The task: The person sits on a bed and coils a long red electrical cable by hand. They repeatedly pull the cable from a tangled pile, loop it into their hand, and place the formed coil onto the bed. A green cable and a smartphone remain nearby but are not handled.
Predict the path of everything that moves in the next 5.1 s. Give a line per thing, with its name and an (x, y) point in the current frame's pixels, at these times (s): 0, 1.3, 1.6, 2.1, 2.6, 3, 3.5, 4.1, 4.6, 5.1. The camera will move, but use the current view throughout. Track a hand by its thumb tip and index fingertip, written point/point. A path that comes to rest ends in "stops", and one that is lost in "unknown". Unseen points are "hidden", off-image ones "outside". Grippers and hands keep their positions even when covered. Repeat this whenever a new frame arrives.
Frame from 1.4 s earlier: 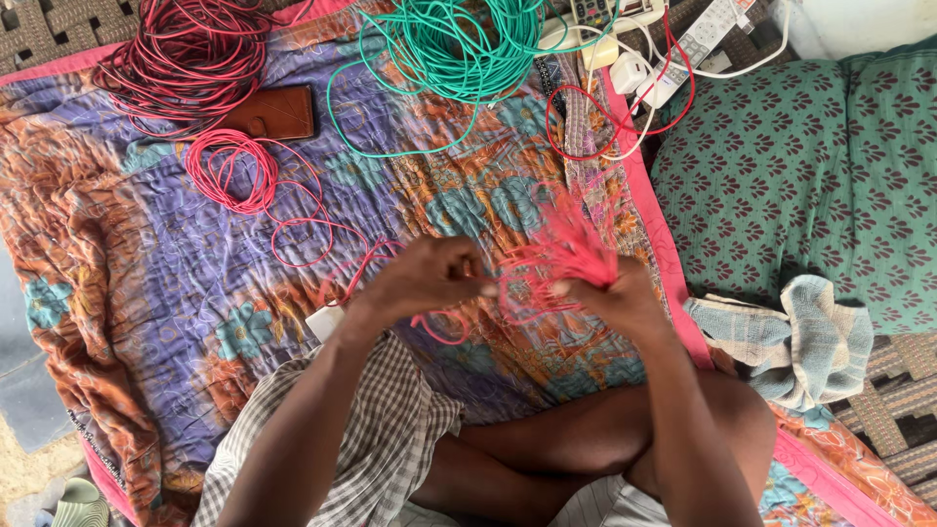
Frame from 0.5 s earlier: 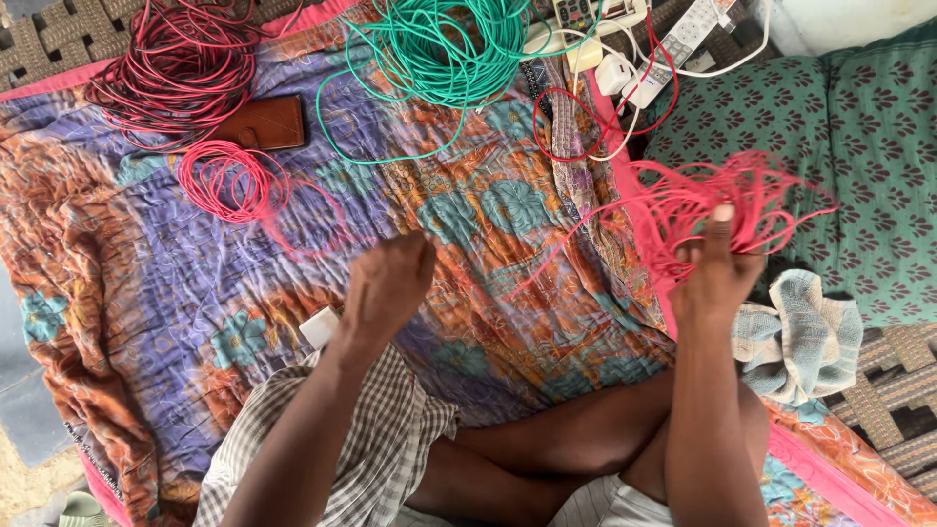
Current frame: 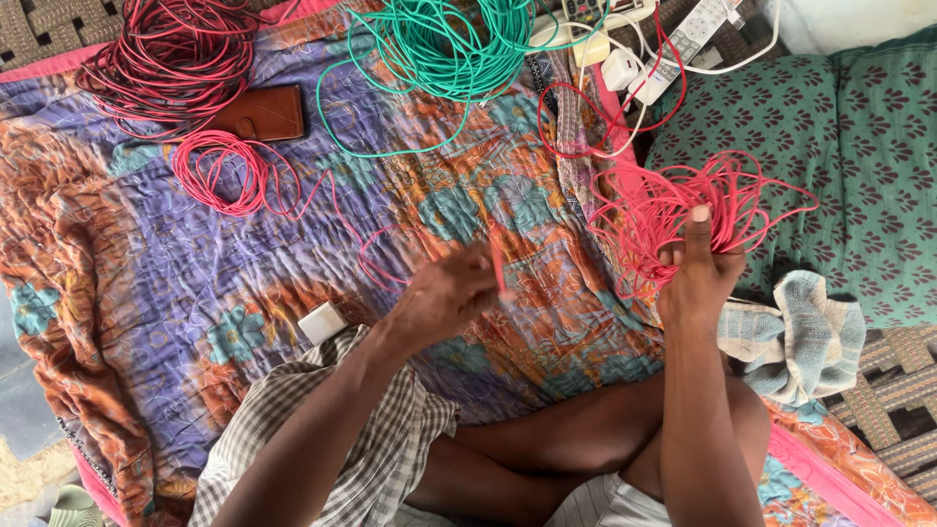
pinkish-red electrical cable: (700, 202) (532, 262) (557, 262) (637, 231) (662, 221) (604, 235) (536, 262) (541, 257) (678, 220) (608, 238)
left hand: (501, 298)/(502, 293) (501, 305)/(491, 302) (456, 279)/(460, 266) (392, 252)/(399, 246) (395, 207)/(397, 207) (513, 315)/(501, 330) (507, 295)/(510, 339) (471, 267)/(477, 267) (362, 206)/(365, 209) (520, 318)/(506, 319)
right hand: (701, 213)/(697, 212) (500, 314)/(517, 292) (556, 294)/(554, 272) (672, 232)/(677, 230) (703, 209)/(703, 210) (582, 242)/(586, 246) (515, 282)/(518, 286) (531, 293)/(531, 279) (668, 233)/(678, 238) (573, 253)/(577, 270)

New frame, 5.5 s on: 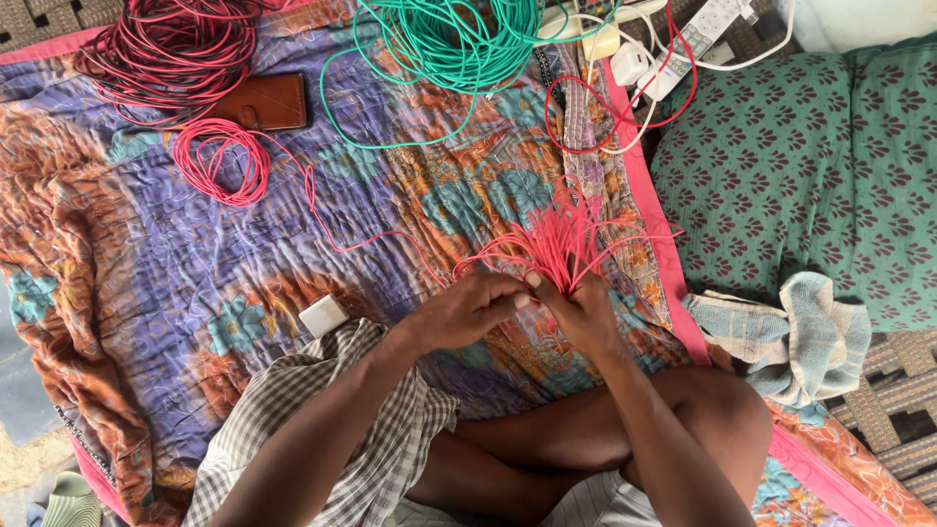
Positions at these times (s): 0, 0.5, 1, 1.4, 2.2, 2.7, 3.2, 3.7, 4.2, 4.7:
pinkish-red electrical cable: (556, 246) (566, 259) (694, 212) (621, 225) (538, 267) (607, 245) (743, 212) (658, 225) (635, 231) (728, 207)
left hand: (530, 300)/(537, 308) (456, 258)/(460, 257) (396, 212)/(383, 222) (501, 295)/(483, 309) (516, 292)/(500, 283) (450, 250)/(444, 249) (369, 209)/(366, 201) (490, 281)/(474, 297) (502, 310)/(492, 282) (403, 213)/(420, 241)
right hand: (532, 279)/(539, 290) (561, 282)/(562, 262) (713, 215)/(720, 222) (599, 236)/(605, 255) (522, 301)/(523, 285) (598, 272)/(606, 247) (756, 221)/(768, 225) (634, 230)/(638, 233) (618, 234)/(623, 240) (704, 211)/(709, 223)

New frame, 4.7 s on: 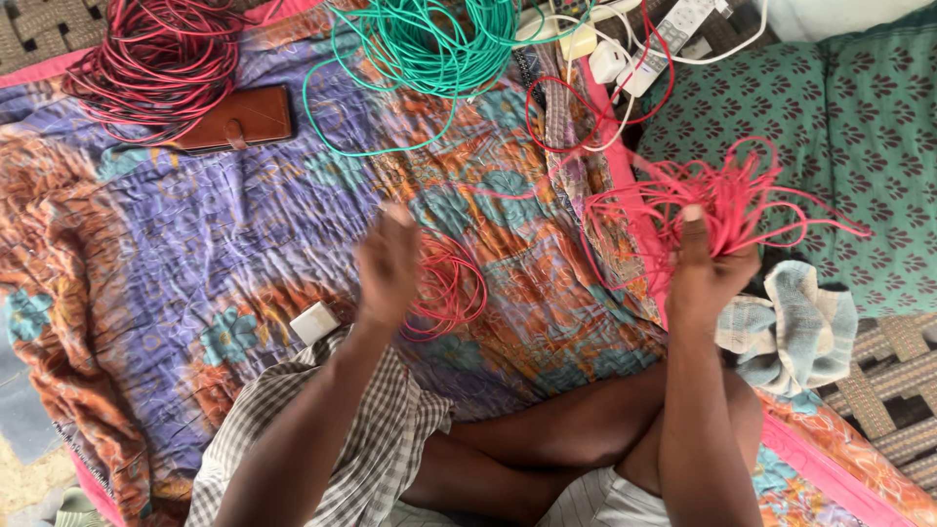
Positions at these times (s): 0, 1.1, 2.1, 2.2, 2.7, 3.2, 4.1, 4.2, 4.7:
pinkish-red electrical cable: (714, 205) (552, 232) (690, 213) (729, 207) (693, 210) (559, 246) (574, 251) (619, 225) (714, 209)
left hand: (394, 218)/(412, 245) (523, 323)/(518, 328) (350, 206)/(358, 189) (305, 184)/(309, 165) (444, 244)/(444, 248) (518, 283)/(516, 278) (459, 240)/(463, 239) (431, 228)/(431, 219) (407, 226)/(399, 196)
right hand: (692, 209)/(698, 221) (514, 256)/(527, 259) (674, 244)/(690, 220) (722, 230)/(743, 216) (673, 218)/(685, 215) (540, 264)/(544, 254) (565, 266)/(568, 246) (607, 247)/(615, 228) (721, 212)/(732, 225)

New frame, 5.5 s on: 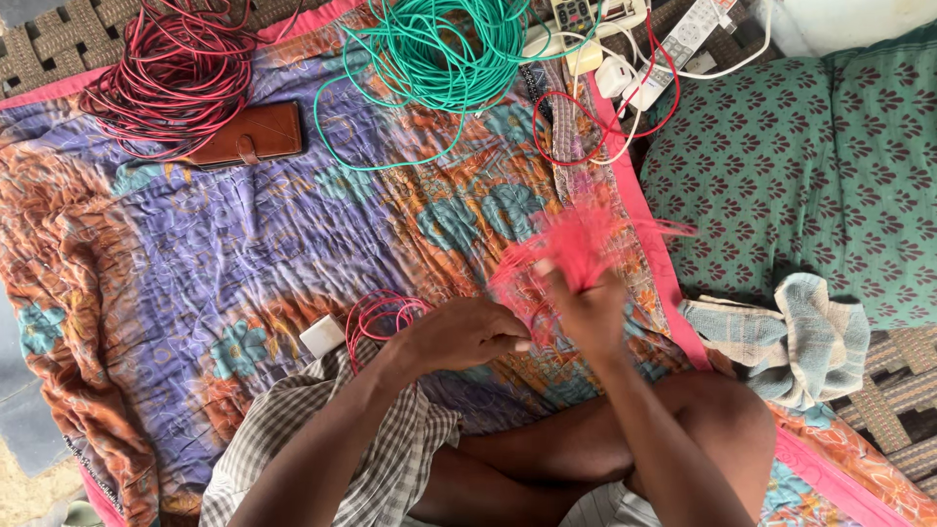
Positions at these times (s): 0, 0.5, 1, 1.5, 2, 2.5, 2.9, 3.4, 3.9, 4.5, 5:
pinkish-red electrical cable: (568, 252) (522, 292) (693, 228) (669, 243) (811, 224) (790, 215) (537, 277) (539, 271) (718, 217) (746, 207) (527, 283)
left hand: (522, 346)/(523, 349) (521, 321)/(486, 291) (413, 264)/(416, 262) (497, 279)/(512, 264) (277, 190)/(284, 196) (419, 265)/(426, 268) (516, 319)/(500, 320) (504, 294)/(488, 309) (330, 251)/(339, 237) (376, 260)/(383, 255) (517, 299)/(510, 291)
right hand: (545, 265)/(557, 282) (521, 303)/(516, 313) (698, 244)/(709, 235) (690, 253)/(708, 227) (858, 230)/(870, 231) (732, 217)/(748, 221) (524, 291)/(526, 282) (514, 310)/(526, 271) (752, 216)/(768, 208) (757, 212)/(767, 217) (527, 289)/(528, 290)

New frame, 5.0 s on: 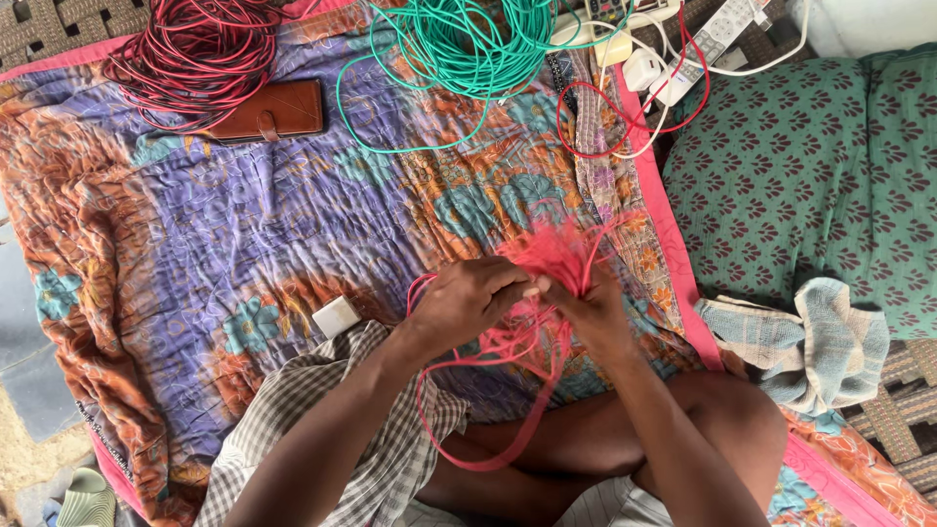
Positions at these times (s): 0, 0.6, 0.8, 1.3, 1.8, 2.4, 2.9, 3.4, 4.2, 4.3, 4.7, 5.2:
pinkish-red electrical cable: (539, 278) (610, 268) (723, 222) (638, 235) (378, 364) (85, 299) (81, 302) (107, 307) stops
red and black cable: (196, 56) (196, 56) (196, 56) (196, 56) (196, 56) (196, 56) (196, 56) (196, 56) (187, 72) (204, 62) (280, 56) (94, 265)
left hand: (531, 292)/(524, 284) (403, 253)/(417, 245) (232, 182)/(242, 173) (221, 217)/(235, 207) (401, 392)/(384, 305) (95, 235)/(102, 255) (97, 285)/(104, 298) (66, 355)/(43, 328) (313, 70)/(308, 77) (262, 60)/(270, 65) (261, 276)/(271, 277) (316, 369)/(300, 317)
right hand: (540, 284)/(540, 286) (623, 272)/(628, 242) (751, 231)/(779, 215) (620, 254)/(634, 247) (429, 373)/(408, 345) (291, 405)/(281, 356) outside (483, 433)/(486, 427) (482, 358)/(484, 357) (486, 359)/(489, 359) (546, 476)/(535, 434) outside

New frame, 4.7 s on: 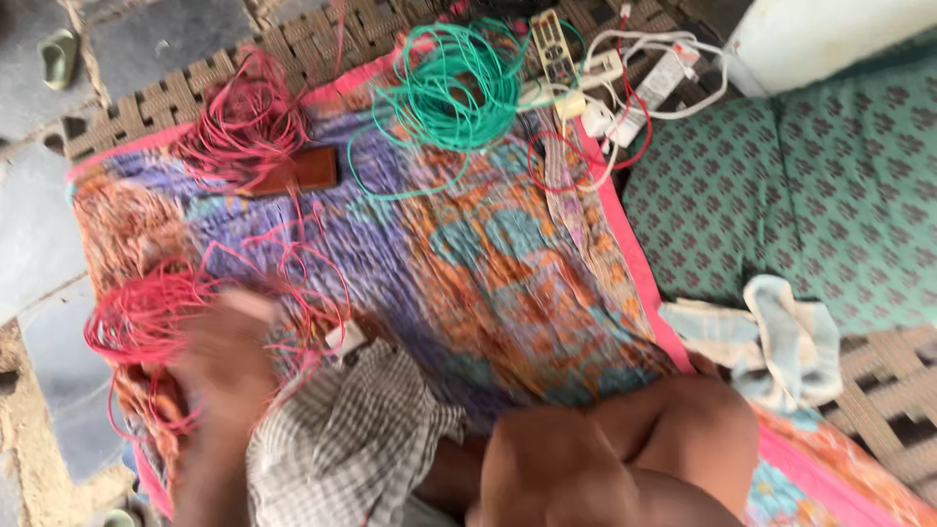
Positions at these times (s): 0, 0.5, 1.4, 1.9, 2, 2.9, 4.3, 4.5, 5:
red and black cable: (246, 123) (48, 353) (123, 199) (192, 139) (205, 123) (221, 132) (209, 134) stops
left hand: (253, 295)/(263, 296) (302, 373)/(288, 329) (58, 242)/(54, 240) (489, 311)/(487, 263) (467, 286)/(472, 277) (394, 265)/(394, 256) (466, 311)/(466, 305) (399, 286)/(405, 275) (384, 285)/(397, 275)
right hand: (494, 449)/(485, 414) outside/(430, 494) (623, 270)/(620, 256) (519, 289)/(508, 286) (524, 284)/(511, 282) (612, 260)/(603, 254) (532, 329)/(531, 319) (620, 275)/(610, 269) (679, 247)/(675, 254)

